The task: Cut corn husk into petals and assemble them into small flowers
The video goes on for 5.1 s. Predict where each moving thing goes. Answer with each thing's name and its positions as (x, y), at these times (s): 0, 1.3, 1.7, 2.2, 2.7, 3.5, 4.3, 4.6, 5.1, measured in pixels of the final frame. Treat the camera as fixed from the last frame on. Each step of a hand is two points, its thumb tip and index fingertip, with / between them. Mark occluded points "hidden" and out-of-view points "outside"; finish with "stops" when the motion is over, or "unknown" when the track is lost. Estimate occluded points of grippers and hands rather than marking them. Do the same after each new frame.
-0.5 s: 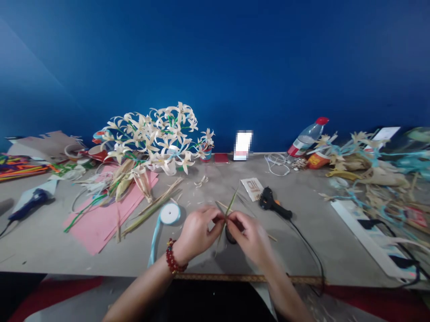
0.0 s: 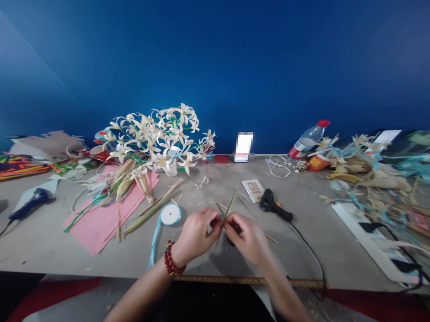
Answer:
thin corn husk strip: (224, 219) (227, 221) (224, 220) (222, 219) (222, 219) (274, 219) (235, 233) (229, 234) (221, 225)
left hand: (218, 223)/(220, 227) (225, 226)/(221, 233) (220, 222)/(222, 227) (217, 222)/(219, 225) (218, 222)/(219, 225) (152, 198)/(150, 202) (215, 216)/(219, 215) (231, 219)/(228, 228) (191, 202)/(207, 220)
right hand: (227, 225)/(227, 230) (225, 218)/(225, 222) (225, 221)/(225, 227) (225, 223)/(224, 226) (226, 225)/(223, 227) (268, 223)/(275, 229) (236, 233)/(239, 235) (230, 235)/(233, 236) (230, 227)/(230, 234)

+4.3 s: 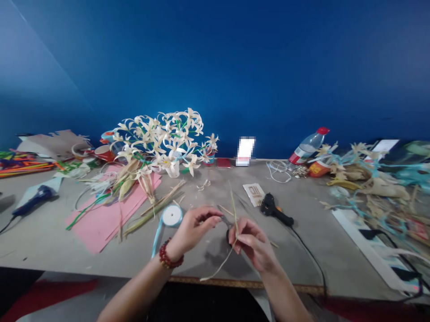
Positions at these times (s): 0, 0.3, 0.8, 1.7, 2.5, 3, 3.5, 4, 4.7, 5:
thin corn husk strip: (236, 234) (231, 235) (223, 226) (218, 230) (221, 248) (221, 233) (221, 227) stops
left hand: (218, 217)/(221, 217) (233, 221)/(230, 229) (194, 202)/(209, 221) (211, 232)/(218, 228) (219, 246)/(217, 250) (219, 232)/(219, 237) (217, 227)/(219, 233) stops
right hand: (238, 235)/(241, 237) (232, 236)/(234, 238) (232, 228)/(232, 236) (226, 234)/(220, 235) (224, 250)/(224, 254) (225, 235)/(224, 241) (226, 231)/(221, 227) (223, 228)/(221, 232) stops

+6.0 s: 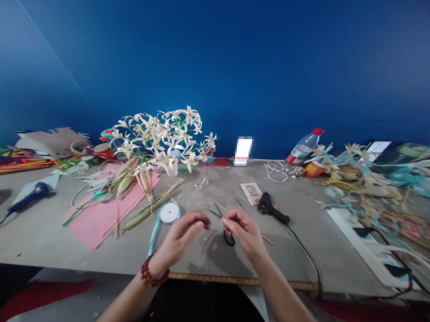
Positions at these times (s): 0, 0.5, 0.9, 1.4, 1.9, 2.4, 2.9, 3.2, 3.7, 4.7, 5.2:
thin corn husk strip: (221, 225) (215, 206) (218, 204) (224, 202) (218, 203) (216, 199) (219, 203) (222, 201) (223, 203) (225, 203) (229, 199)
left hand: (198, 220)/(202, 221) (215, 203)/(215, 212) (220, 203)/(217, 210) (223, 201)/(224, 209) (220, 203)/(219, 206) (217, 200)/(219, 209) (217, 203)/(218, 212) (216, 204)/(220, 208) (221, 205)/(223, 209) (222, 206)/(220, 211) (219, 203)/(218, 208)
right hand: (224, 219)/(225, 224) (218, 200)/(220, 204) (220, 199)/(223, 205) (224, 196)/(229, 203) (219, 199)/(223, 204) (219, 199)/(216, 198) (221, 197)/(223, 203) (226, 193)/(234, 202) (224, 194)/(229, 202) (231, 191)/(235, 203) unknown

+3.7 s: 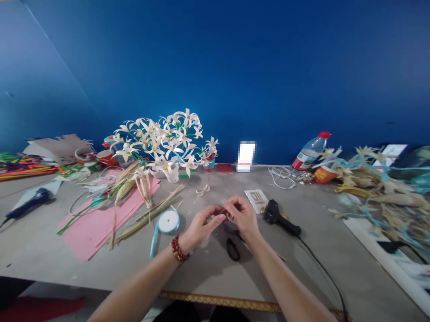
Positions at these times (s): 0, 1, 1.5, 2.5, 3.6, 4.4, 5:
thin corn husk strip: (225, 211) (228, 210) (231, 207) (218, 207) stops
left hand: (223, 213)/(226, 217) (224, 214)/(222, 220) (221, 210)/(220, 216) (212, 209)/(218, 206) (215, 207)/(212, 212) (216, 208)/(214, 211) (217, 208)/(216, 209)

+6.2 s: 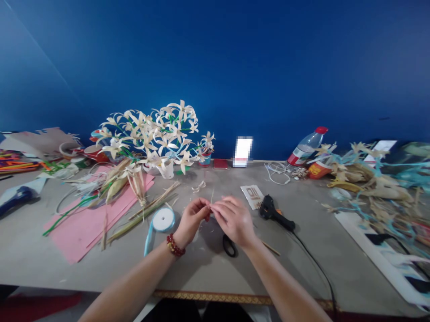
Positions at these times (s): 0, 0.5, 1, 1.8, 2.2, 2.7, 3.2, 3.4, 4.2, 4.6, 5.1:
left hand: (212, 205)/(210, 207) (212, 206)/(211, 207) (212, 208)/(212, 210) (215, 207)/(211, 210) (213, 205)/(210, 208) (207, 201)/(205, 204) (209, 202)/(208, 204) (208, 202)/(210, 200) (204, 201)/(207, 198) (207, 204)/(212, 201) (208, 206)/(212, 201)
right hand: (216, 210)/(207, 208) (217, 207)/(213, 208) (219, 207)/(217, 211) (216, 213)/(216, 214) (217, 213)/(217, 217) (218, 217)/(214, 204) (217, 207)/(215, 209) (218, 206)/(217, 208) (226, 200)/(225, 205) (226, 201)/(225, 205) (220, 203)/(222, 209)

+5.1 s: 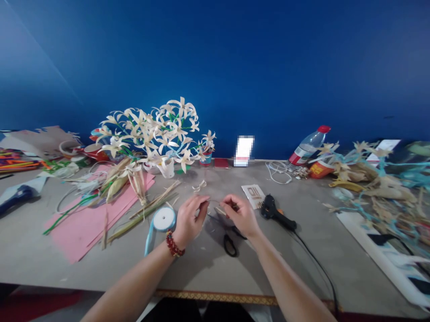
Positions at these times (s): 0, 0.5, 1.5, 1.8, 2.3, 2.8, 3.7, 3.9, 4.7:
left hand: (209, 206)/(213, 201) (210, 208)/(214, 206) (210, 204)/(208, 206) (212, 205)/(210, 207) (213, 208)/(212, 209) (212, 208)/(216, 208) (213, 206)/(212, 209) stops
right hand: (221, 202)/(223, 208) (215, 207)/(215, 210) (216, 210)/(213, 207) (217, 211)/(214, 207) (218, 211)/(215, 206) (218, 208)/(216, 206) (218, 210)/(214, 206) stops

